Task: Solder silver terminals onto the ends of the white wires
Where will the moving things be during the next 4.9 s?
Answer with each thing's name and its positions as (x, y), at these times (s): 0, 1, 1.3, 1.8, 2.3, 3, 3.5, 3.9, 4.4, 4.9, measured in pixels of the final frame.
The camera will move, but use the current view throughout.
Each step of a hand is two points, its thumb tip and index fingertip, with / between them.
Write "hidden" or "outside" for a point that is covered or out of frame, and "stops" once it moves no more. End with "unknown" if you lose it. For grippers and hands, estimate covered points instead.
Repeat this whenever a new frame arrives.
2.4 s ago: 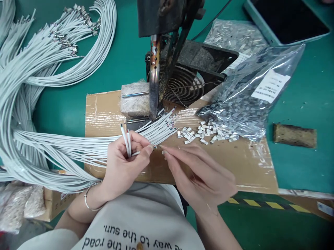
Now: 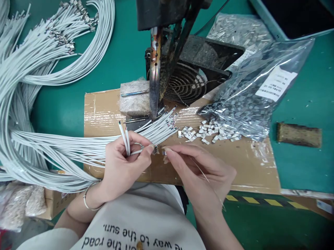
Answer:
small bunch of white wires: (127, 144) (129, 145) (129, 145) (130, 145) (127, 136) (124, 128) (124, 127) (125, 125) stops
thin solder wire: (204, 176) (205, 174) (205, 175) (206, 176) (200, 167) (192, 157) (193, 157) (192, 152) stops
small silver terminal: (164, 152) (161, 149) (160, 149) (160, 150) (157, 137) (154, 125) (154, 125) (155, 122) stops
left hand: (153, 148)/(150, 150) (157, 149)/(153, 155) (156, 149)/(152, 154) (155, 148)/(153, 155) (154, 140)/(151, 142) (152, 130)/(149, 130) (151, 129)/(148, 129) stops
right hand: (166, 151)/(165, 151) (166, 146)/(163, 148) (164, 147)/(162, 148) (164, 148)/(161, 148) (189, 142)/(179, 130) (163, 138)/(169, 144) (164, 136)/(170, 142) (167, 129)/(172, 138) stops

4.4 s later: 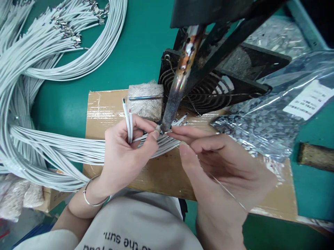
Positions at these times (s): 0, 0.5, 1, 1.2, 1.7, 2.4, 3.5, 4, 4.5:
right hand: (180, 143)/(186, 157) (180, 143)/(186, 158) (179, 144)/(183, 155) (177, 146)/(182, 157) (176, 147)/(182, 157) (175, 147)/(182, 157) (178, 145)/(181, 155) stops

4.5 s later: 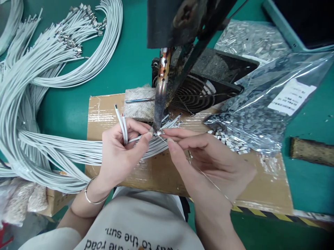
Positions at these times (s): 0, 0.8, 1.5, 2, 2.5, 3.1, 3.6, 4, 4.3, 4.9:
small bunch of white wires: (125, 133) (125, 134) (126, 134) (125, 135) (124, 135) (125, 135) (125, 135) (128, 140) (139, 155) (140, 176)
thin solder wire: (199, 170) (199, 171) (200, 170) (199, 169) (199, 171) (199, 170) (199, 172) (204, 172) (199, 179) (206, 202)
small silver terminal: (159, 133) (158, 133) (159, 133) (159, 134) (159, 135) (159, 134) (158, 136) (160, 139) (165, 155) (165, 176)
left hand: (152, 134)/(148, 138) (153, 135)/(149, 138) (154, 135)/(150, 138) (153, 137)/(150, 137) (152, 135)/(149, 139) (154, 136)/(150, 137) (153, 135)/(149, 140) (155, 138)/(150, 143) (159, 157)/(155, 162) (158, 181)/(154, 182)
right hand: (170, 142)/(173, 151) (168, 144)/(171, 150) (168, 142)/(171, 149) (167, 141)/(170, 147) (166, 143)/(168, 148) (166, 142)/(167, 145) (165, 144)/(167, 149) (177, 139)/(177, 142) (170, 150)/(171, 166) (168, 168)/(171, 186)

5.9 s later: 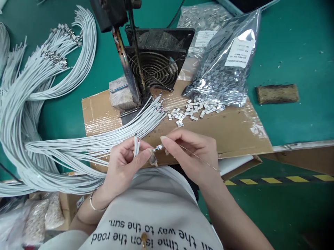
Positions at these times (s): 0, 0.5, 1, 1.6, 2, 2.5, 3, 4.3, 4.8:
small bunch of white wires: (137, 147) (131, 147) (131, 146) (130, 146) (130, 144) (145, 147) (141, 143) (135, 149) (134, 150)
thin solder wire: (192, 153) (188, 151) (182, 156) (186, 149) (185, 148) (230, 141) (210, 152) (183, 152) (194, 151)
small silver terminal: (159, 147) (158, 146) (156, 145) (156, 144) (155, 143) (171, 144) (165, 141) hidden (163, 134)
small silver terminal: hidden hidden hidden hidden hidden (192, 119) (179, 128) (153, 145) (157, 149)
left hand: (150, 147)/(150, 155) (147, 144)/(147, 151) (149, 145)/(148, 151) (148, 144)/(147, 150) (147, 142)/(146, 149) (155, 149)/(159, 152) (148, 141)/(145, 145) (150, 146)/(147, 153) (154, 150)/(151, 158)
right hand: (162, 138)/(166, 152) (157, 136)/(162, 154) (159, 140)/(159, 149) (155, 134)/(160, 151) (149, 136)/(157, 151) (192, 117)/(188, 121) (183, 129)/(180, 129) (155, 146)/(147, 144) (154, 149)/(156, 152)

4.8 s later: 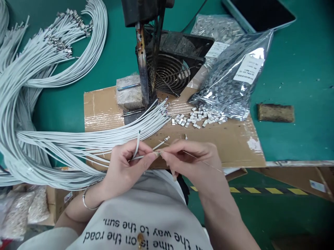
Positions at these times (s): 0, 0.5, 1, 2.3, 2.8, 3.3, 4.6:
small bunch of white wires: (136, 151) (137, 149) (133, 142) (130, 133) (130, 132) (126, 125) (122, 114)
thin solder wire: (198, 159) (195, 156) (181, 161) (192, 147) (193, 148) (192, 146) (181, 125)
small silver terminal: (167, 138) (165, 131) (165, 130) hidden hidden hidden hidden
small silver terminal: (160, 153) (160, 150) (153, 140) (155, 134) (155, 133) (152, 122) (149, 108)
left hand: (156, 153)/(152, 161) (154, 149)/(148, 159) (152, 138)/(148, 143) (152, 136)/(148, 138) (152, 137)/(150, 138) (149, 126)/(145, 128) (145, 114)/(141, 113)
right hand: (157, 152)/(159, 156) (159, 149)/(158, 150) (155, 145)/(150, 140) (159, 131)/(157, 131) (158, 131)/(157, 132) (174, 127)/(174, 137) (159, 113)/(163, 118)

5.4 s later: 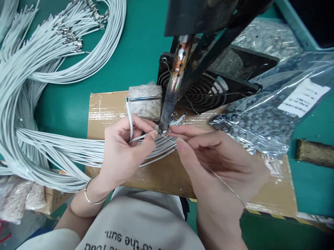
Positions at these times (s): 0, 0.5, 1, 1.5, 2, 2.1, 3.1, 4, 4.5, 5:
small bunch of white wires: (131, 133) (132, 133) (131, 133) (131, 134) (132, 134) (132, 134) (132, 135) (162, 193) (159, 177) (157, 175)
thin solder wire: (208, 169) (208, 169) (208, 169) (210, 171) (210, 173) (208, 173) (205, 174) (257, 189) (247, 191) (224, 196)
small silver terminal: hidden hidden hidden hidden hidden hidden hidden (211, 146) (203, 145) (175, 167)
left hand: (158, 135)/(154, 136) (159, 137)/(156, 138) (157, 137)/(155, 138) (157, 135)/(155, 138) (158, 134)/(154, 138) (158, 134)/(155, 139) (159, 136)/(155, 140) (180, 204)/(176, 209) (173, 176)/(167, 177) (174, 171)/(163, 177)
right hand: (177, 140)/(182, 149) (178, 139)/(181, 150) (176, 139)/(180, 149) (177, 140)/(181, 150) (176, 140)/(179, 149) (175, 140)/(178, 149) (173, 142)/(175, 148) (211, 150)/(208, 149) (204, 147)/(208, 149) (176, 170)/(174, 170)

